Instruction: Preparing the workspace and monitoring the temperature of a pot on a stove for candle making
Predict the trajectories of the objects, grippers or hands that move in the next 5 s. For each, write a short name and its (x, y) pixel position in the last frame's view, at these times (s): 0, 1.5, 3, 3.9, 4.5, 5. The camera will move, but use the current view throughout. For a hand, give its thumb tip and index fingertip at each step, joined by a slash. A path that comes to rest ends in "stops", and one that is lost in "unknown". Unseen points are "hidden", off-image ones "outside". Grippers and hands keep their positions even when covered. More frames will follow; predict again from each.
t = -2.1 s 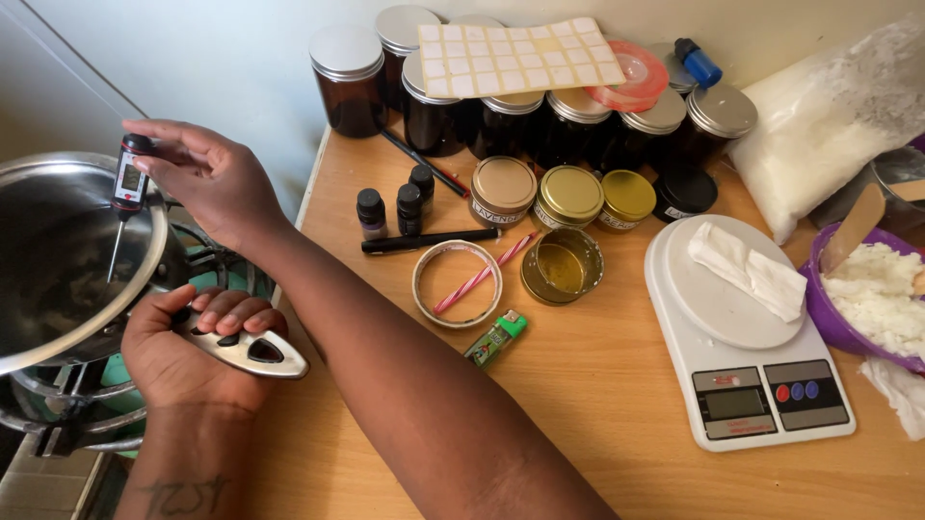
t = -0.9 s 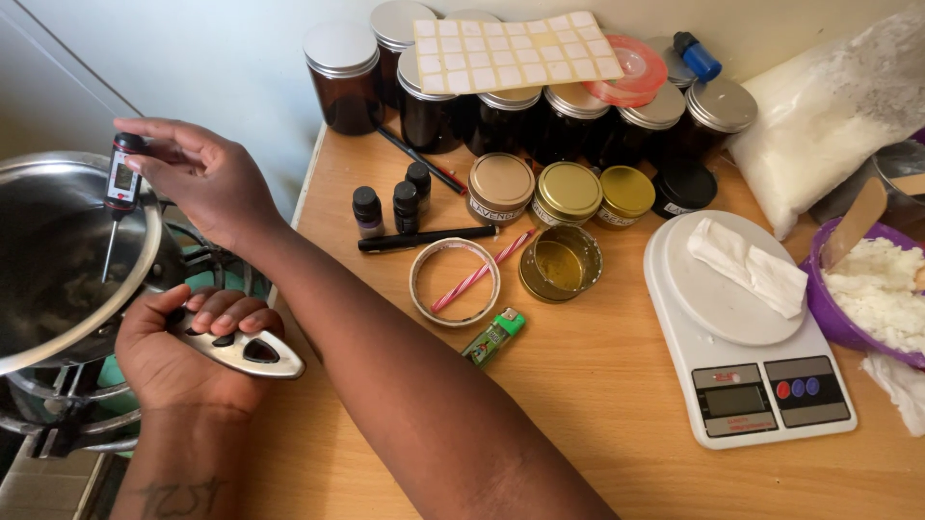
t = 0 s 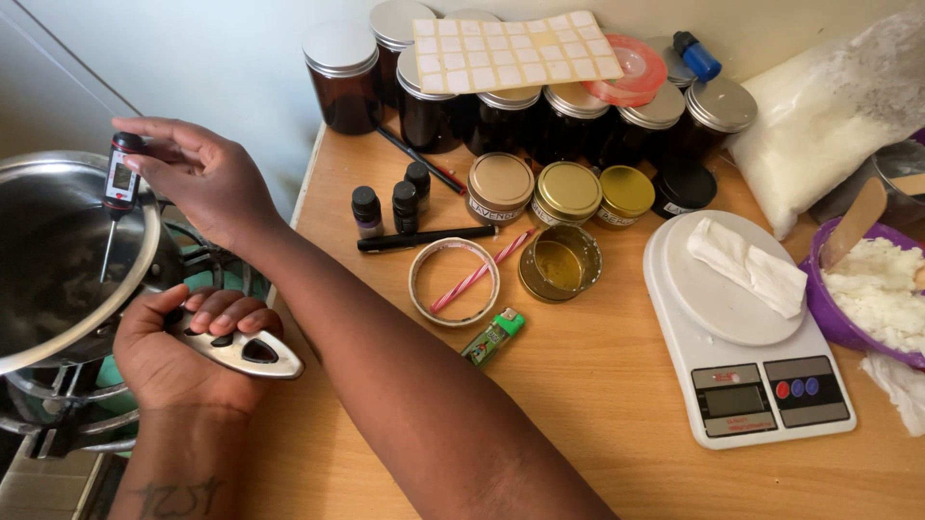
digital probe thermometer: (121, 183) (121, 184) (124, 183) (122, 185) (120, 176) (13, 169)
right hand: (129, 163)/(115, 124) (127, 163)/(114, 124) (127, 163)/(115, 125) (129, 164)/(115, 127) (130, 157)/(122, 115) (48, 142)/(15, 84)

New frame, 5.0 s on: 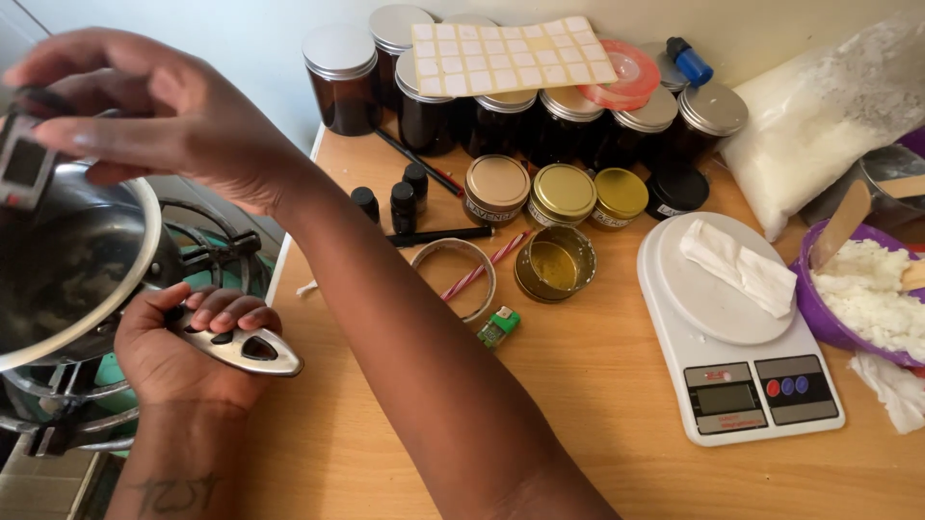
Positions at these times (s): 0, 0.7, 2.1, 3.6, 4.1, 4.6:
digital probe thermometer: (22, 166) (95, 265) (154, 256) (105, 198) (124, 193) (123, 193)
stainless steel saucepan: (67, 260) (45, 265) (70, 260) (66, 260) stops
right hand: (56, 140)/(24, 84) (86, 221)/(60, 185) (199, 217)/(156, 198) (117, 186)/(117, 148) (128, 174)/(129, 142) (128, 172)/(130, 142)

